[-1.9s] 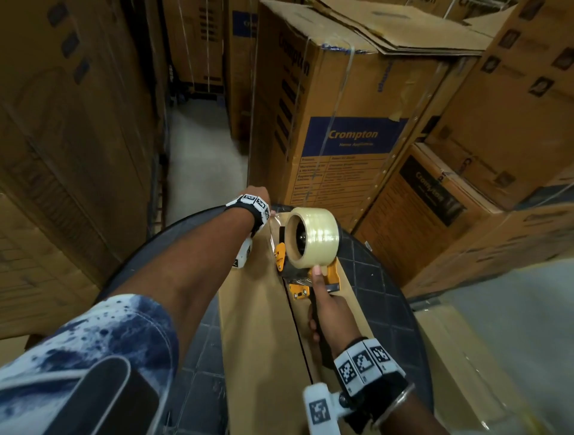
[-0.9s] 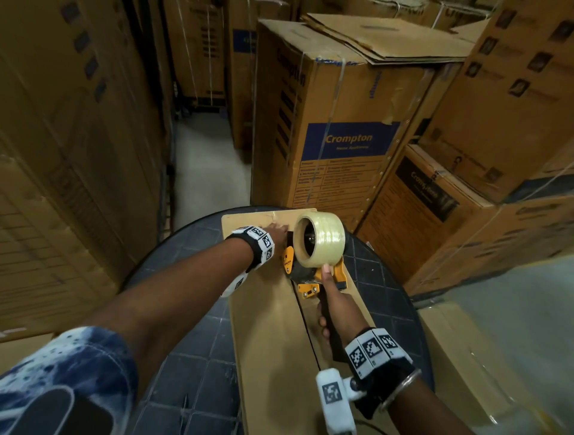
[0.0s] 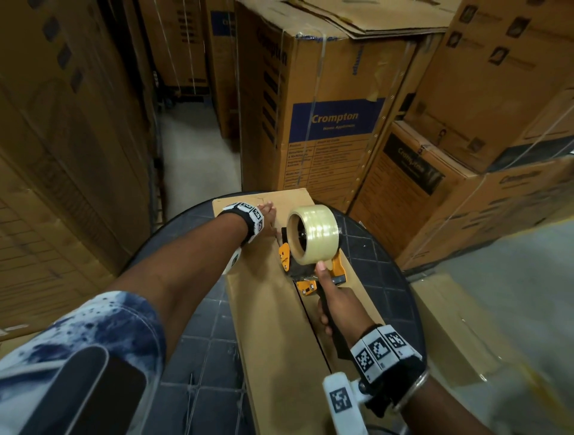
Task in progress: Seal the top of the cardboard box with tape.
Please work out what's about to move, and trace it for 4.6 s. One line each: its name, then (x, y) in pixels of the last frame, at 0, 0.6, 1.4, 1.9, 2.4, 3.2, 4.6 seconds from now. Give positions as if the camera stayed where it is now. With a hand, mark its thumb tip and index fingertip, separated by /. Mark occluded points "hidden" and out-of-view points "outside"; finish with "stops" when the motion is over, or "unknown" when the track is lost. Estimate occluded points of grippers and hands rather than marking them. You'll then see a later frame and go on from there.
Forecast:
orange tape dispenser with clear tape roll: (312, 257) (307, 257) (318, 298) (319, 298) (319, 277) (338, 313) (355, 291)
left hand: (277, 230)/(270, 204) (269, 250)/(286, 225) (277, 241)/(276, 221) (290, 270)/(298, 252) (277, 260)/(290, 241) (295, 253)/(286, 225) (310, 262)/(302, 254)
right hand: (319, 265)/(320, 312) (313, 261)/(317, 308) (322, 309)/(325, 351) (325, 305)/(328, 355) (323, 282)/(328, 326) (340, 328)/(344, 366) (363, 300)/(364, 347)

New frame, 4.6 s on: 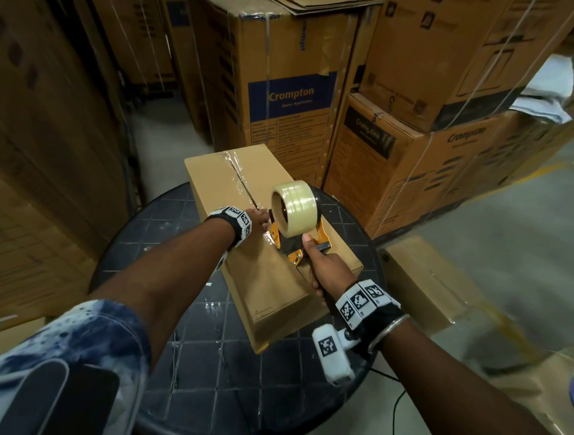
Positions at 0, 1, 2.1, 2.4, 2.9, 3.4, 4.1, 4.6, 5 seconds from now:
orange tape dispenser with clear tape roll: (298, 230) (308, 247) (314, 245) (306, 227) (304, 227) (315, 237) (323, 244) (331, 264) (331, 267)
left hand: (267, 219)/(262, 214) (259, 247)/(257, 236) (273, 251)/(278, 230) (278, 238)/(276, 222) (278, 230)/(276, 217) (278, 233)/(271, 220) (289, 240)/(286, 218) (291, 240)/(283, 219) (296, 247)/(292, 227)
right hand: (304, 236)/(310, 276) (312, 253)/(318, 288) (328, 246)/(321, 287) (319, 227)/(310, 267) (318, 227)/(312, 267) (329, 237)/(327, 281) (336, 246)/(337, 292) (347, 270)/(341, 309) (346, 275)/(344, 310)

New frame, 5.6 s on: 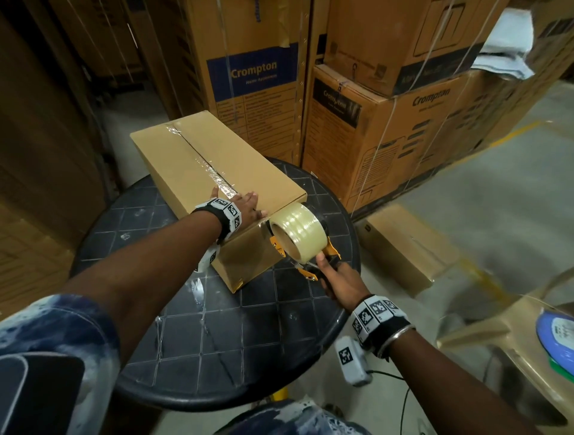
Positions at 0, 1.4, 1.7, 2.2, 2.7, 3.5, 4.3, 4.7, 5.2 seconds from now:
orange tape dispenser with clear tape roll: (301, 246) (308, 237) (329, 238) (349, 231) (352, 228) (339, 202) (309, 205) (302, 205) (233, 213)
plain brown cardboard box: (221, 191) (221, 191) (221, 191) (221, 191) (221, 191) (234, 191) (244, 205) (242, 206) (233, 207)
left hand: (266, 210)/(255, 193) (280, 221)/(281, 200) (275, 226)/(279, 228) (280, 223)/(280, 216) (287, 217)/(272, 179) (270, 226)/(268, 197) (257, 240)/(214, 236) (233, 243)/(189, 277) (192, 249)/(162, 250)
right hand: (318, 250)/(319, 284) (324, 240)/(324, 275) (344, 240)/(342, 275) (367, 234)/(356, 266) (371, 229)/(362, 265) (360, 201)/(347, 243) (333, 202)/(324, 249) (326, 202)/(317, 250) (253, 198)/(262, 246)

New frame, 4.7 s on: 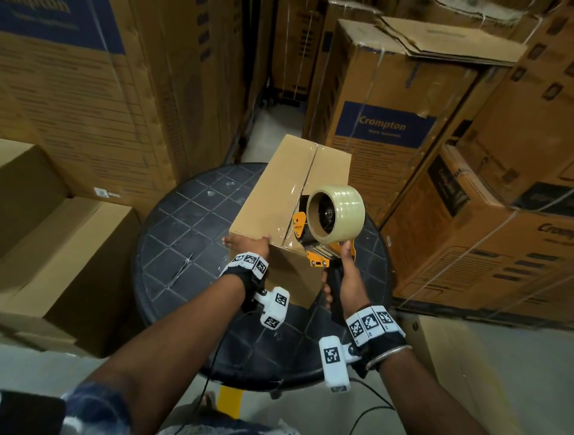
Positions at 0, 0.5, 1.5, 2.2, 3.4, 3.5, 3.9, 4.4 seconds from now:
orange tape dispenser with clear tape roll: (329, 233) (275, 207) (238, 169) (235, 171) (223, 184) (221, 185) (225, 188) (230, 191)
plain brown cardboard box: (292, 213) (286, 211) (257, 199) stops
left hand: (267, 236)/(222, 239) (238, 222)/(220, 211) (208, 177)/(217, 189) (209, 190)/(213, 191) (207, 170)/(203, 178) (206, 173)/(203, 181) (212, 180)/(209, 185) (213, 184)/(207, 194)
right hand: (348, 241)/(322, 280) (293, 203)/(281, 247) (254, 168)/(239, 210) (251, 168)/(238, 211) (230, 178)/(238, 226) (228, 179)/(236, 227) (234, 184)/(239, 230) (235, 185)/(240, 232)

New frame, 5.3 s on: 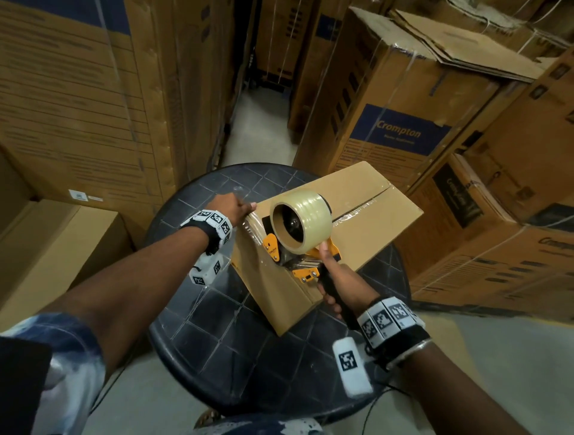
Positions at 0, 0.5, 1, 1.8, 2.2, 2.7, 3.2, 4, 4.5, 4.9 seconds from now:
orange tape dispenser with clear tape roll: (302, 243) (303, 249) (304, 248) (302, 232) (317, 252) (317, 253) (317, 246) (346, 261) (345, 260) (352, 270)
plain brown cardboard box: (323, 235) (323, 235) (323, 235) (328, 234) (330, 234) (339, 225) stops
left hand: (257, 204)/(241, 219) (255, 233)/(252, 199) (258, 242)/(260, 203) (253, 209)/(264, 193) (257, 217)/(265, 194) (280, 251)/(284, 229) (283, 245)/(288, 223) (299, 241)/(303, 214) (306, 261)/(309, 248) (309, 262)/(313, 244)
right hand: (320, 239)/(322, 291) (322, 246)/(322, 298) (324, 244)/(322, 298) (319, 227)/(316, 279) (336, 250)/(332, 301) (336, 252)/(332, 303) (335, 244)/(333, 295) (363, 260)/(366, 312) (365, 259)/(363, 308) (372, 271)/(367, 319)

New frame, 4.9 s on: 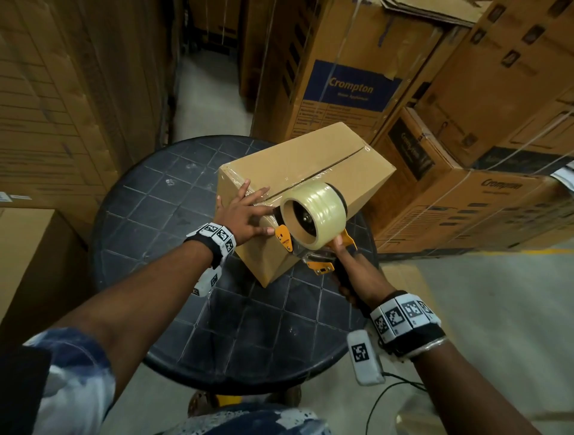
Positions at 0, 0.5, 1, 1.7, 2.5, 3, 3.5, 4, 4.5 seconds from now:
orange tape dispenser with clear tape roll: (315, 234) (328, 249) (332, 251) (356, 276) (350, 281) (352, 280) (375, 273) (375, 267) (378, 263)
left hand: (273, 233)/(276, 214) (279, 231)/(285, 207) (281, 242)/(283, 227) (290, 243)/(301, 224) (300, 259)/(312, 248) (311, 261)/(317, 263) (314, 256)/(309, 249) (309, 252)/(325, 213) (301, 257)/(303, 212)
right hand: (334, 233)/(334, 279) (347, 253)/(351, 294) (351, 258)/(347, 292) (378, 283)/(370, 314) (370, 293)/(361, 318) (376, 289)/(362, 314) (393, 283)/(377, 311) (393, 275)/(375, 307) (399, 274)/(374, 302)

